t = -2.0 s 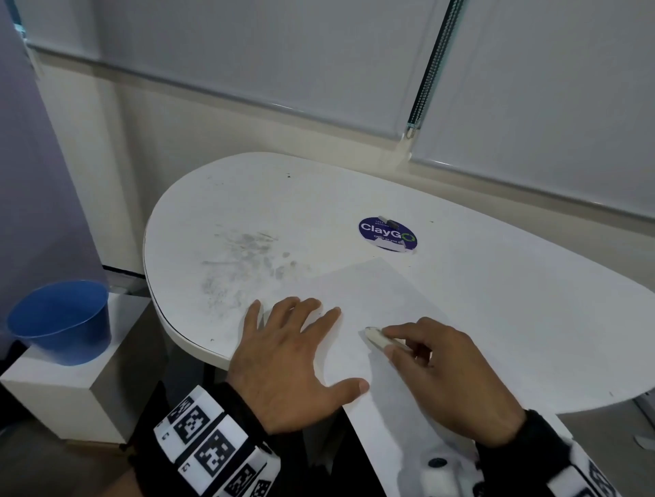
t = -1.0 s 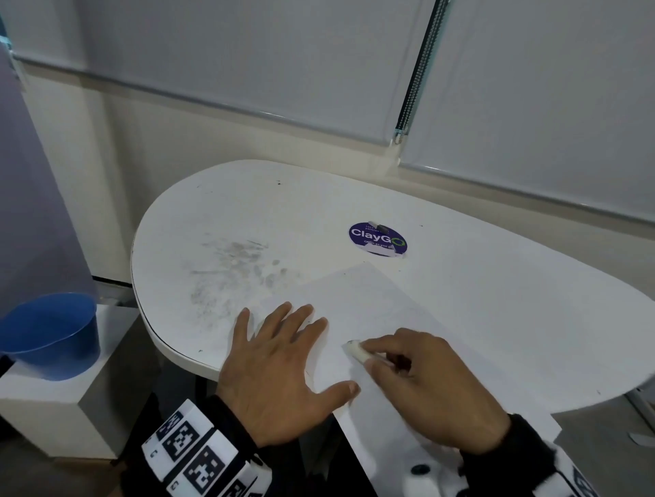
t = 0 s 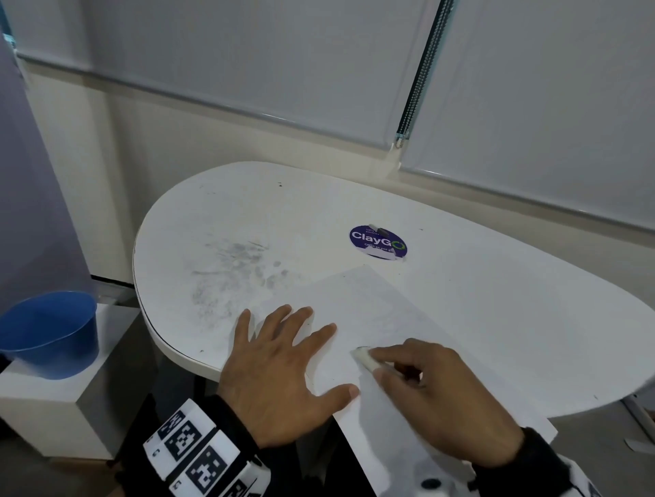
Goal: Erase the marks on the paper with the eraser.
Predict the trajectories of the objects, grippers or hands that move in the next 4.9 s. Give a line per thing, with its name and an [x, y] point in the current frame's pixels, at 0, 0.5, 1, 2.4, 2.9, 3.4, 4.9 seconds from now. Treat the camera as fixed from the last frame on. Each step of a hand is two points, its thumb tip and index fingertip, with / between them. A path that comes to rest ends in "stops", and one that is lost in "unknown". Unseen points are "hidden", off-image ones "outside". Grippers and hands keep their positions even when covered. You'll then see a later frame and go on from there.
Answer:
white eraser: [368, 360] [382, 344] [377, 339] [370, 350] [370, 359] [379, 354] [366, 358]
white sheet of paper: [389, 375] [388, 375] [379, 376] [378, 377] [378, 376] [379, 376] [371, 381]
left hand: [356, 386]/[335, 314] [356, 386]/[335, 315] [356, 380]/[328, 313] [356, 379]/[329, 314] [356, 378]/[330, 312] [356, 378]/[329, 314] [364, 374]/[333, 316]
right hand: [381, 365]/[375, 363] [388, 344]/[374, 339] [382, 340]/[373, 338] [374, 337]/[362, 339] [380, 356]/[366, 354] [387, 349]/[373, 347] [376, 356]/[360, 352]

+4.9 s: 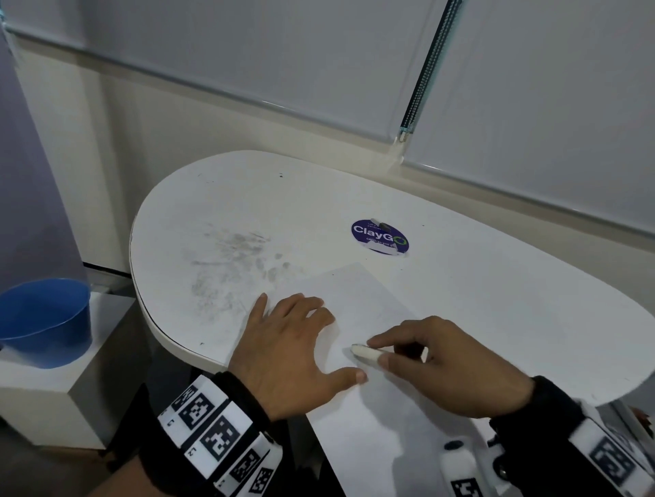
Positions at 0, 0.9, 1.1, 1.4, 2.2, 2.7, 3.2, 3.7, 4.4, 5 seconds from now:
white eraser: [370, 355] [393, 329] [397, 327] [383, 343] [381, 332] [383, 329] [388, 333] [378, 333] [387, 306] [389, 315]
right hand: [380, 353]/[365, 348] [404, 324]/[392, 322] [406, 326]/[394, 319] [394, 341]/[380, 336] [392, 329]/[377, 319] [390, 325]/[382, 323] [397, 331]/[384, 329] [384, 339]/[375, 335] [392, 301]/[386, 300] [390, 310]/[387, 314]

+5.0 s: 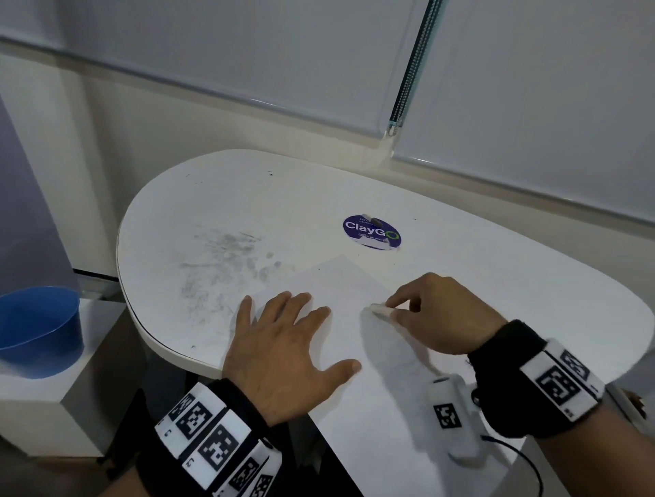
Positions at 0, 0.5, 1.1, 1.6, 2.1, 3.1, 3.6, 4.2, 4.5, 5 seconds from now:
white eraser: [382, 310] [374, 319] [379, 299] [366, 313] [399, 298] [383, 300] [389, 296] [406, 302] [409, 299] [365, 309]
left hand: [359, 361]/[327, 301] [356, 364]/[336, 310] [358, 354]/[338, 293] [359, 359]/[341, 294] [350, 364]/[348, 299] [352, 362]/[349, 297] [351, 362]/[346, 297] [352, 362]/[347, 298] [352, 361]/[345, 298] [333, 364]/[320, 294]
right hand: [383, 305]/[380, 309] [376, 312]/[370, 318] [382, 293]/[376, 296] [372, 306]/[367, 313] [400, 292]/[393, 293] [390, 293]/[381, 296] [393, 291]/[384, 294] [412, 297]/[402, 299] [414, 300]/[405, 302] [366, 301]/[363, 295]

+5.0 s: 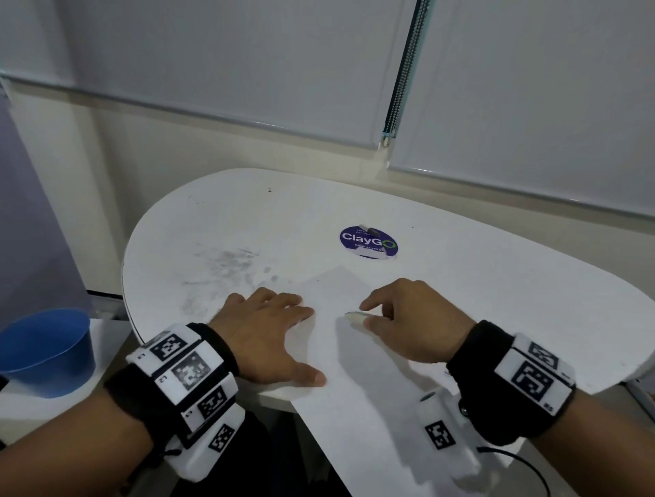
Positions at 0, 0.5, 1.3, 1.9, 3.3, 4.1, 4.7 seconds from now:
white eraser: [357, 319] [345, 331] [386, 322] [376, 324] [371, 311] [389, 302] [377, 305]
left hand: [327, 374]/[316, 305] [327, 373]/[314, 304] [363, 360]/[343, 304] [360, 380]/[352, 310] stops
right hand: [358, 311]/[356, 304] [349, 318]/[343, 322] [390, 315]/[386, 312] [379, 314]/[371, 320] [373, 301]/[371, 307] [392, 298]/[388, 303] [380, 299]/[376, 302]

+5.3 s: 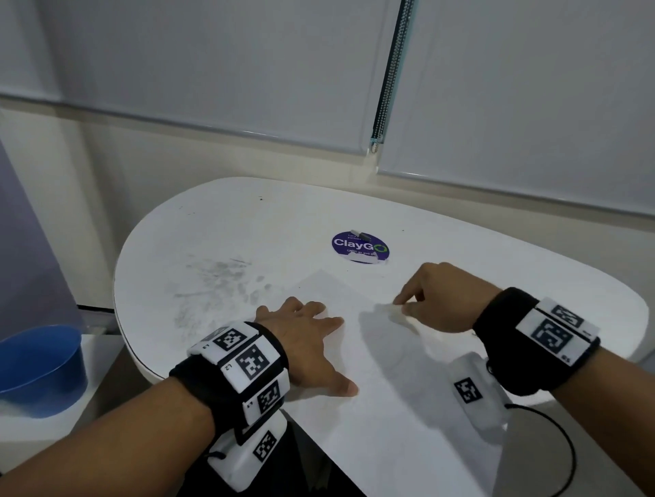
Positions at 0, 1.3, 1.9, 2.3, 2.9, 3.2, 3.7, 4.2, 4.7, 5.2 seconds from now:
white eraser: [399, 308] [365, 324] [356, 333] [353, 334] [335, 338] [326, 344] [361, 318] [359, 347] [339, 373] [340, 375]
white sheet of paper: [362, 371] [363, 361] [358, 360] [355, 362] [353, 362] [354, 362] [354, 360] [361, 359] [366, 356] [372, 359]
left hand: [355, 383]/[342, 316] [322, 392]/[291, 325] [319, 393]/[289, 321] [321, 394]/[288, 333] [320, 393]/[287, 321] [322, 395]/[289, 327] [322, 392]/[289, 328] [323, 396]/[290, 346] [332, 404]/[292, 361] [332, 399]/[294, 356]
right hand: [400, 302]/[392, 302] [367, 319]/[362, 323] [355, 328]/[347, 329] [356, 329]/[345, 326] [335, 334]/[335, 343] [328, 335]/[328, 339] [365, 315]/[359, 316] [359, 347]/[361, 360] [343, 388]/[327, 364] [351, 385]/[348, 380]

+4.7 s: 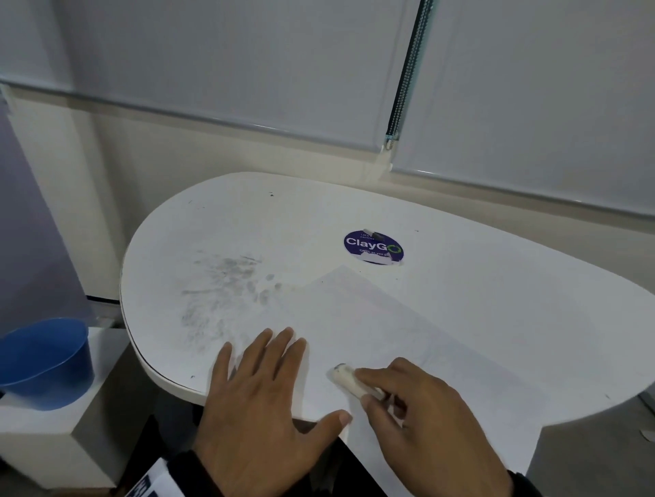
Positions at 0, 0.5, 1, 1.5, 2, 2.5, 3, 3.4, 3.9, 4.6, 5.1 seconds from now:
white eraser: [353, 382] [355, 385] [374, 372] [351, 398] [368, 382] [363, 390] [384, 369] [361, 382] [369, 380] [358, 359] [334, 389]
white sheet of paper: [381, 364] [387, 368] [382, 378] [384, 376] [386, 373] [391, 374] [390, 375] [374, 370] stops
left hand: [345, 415]/[301, 365] [345, 410]/[304, 361] [346, 416]/[308, 342] [347, 416]/[312, 339] [342, 408]/[319, 341] [352, 419]/[319, 337] [352, 416]/[321, 338] [351, 414]/[320, 339] [354, 421]/[318, 337] [357, 422]/[320, 341] [354, 417]/[316, 339]
right hand: [358, 399]/[341, 372] [367, 396]/[363, 390] [385, 377]/[374, 374] [366, 402]/[344, 392] [380, 388]/[360, 375] [379, 392]/[358, 380] [403, 361]/[384, 359] [371, 390]/[351, 372] [381, 382]/[363, 368] [367, 358]/[350, 349] [349, 385]/[331, 379]

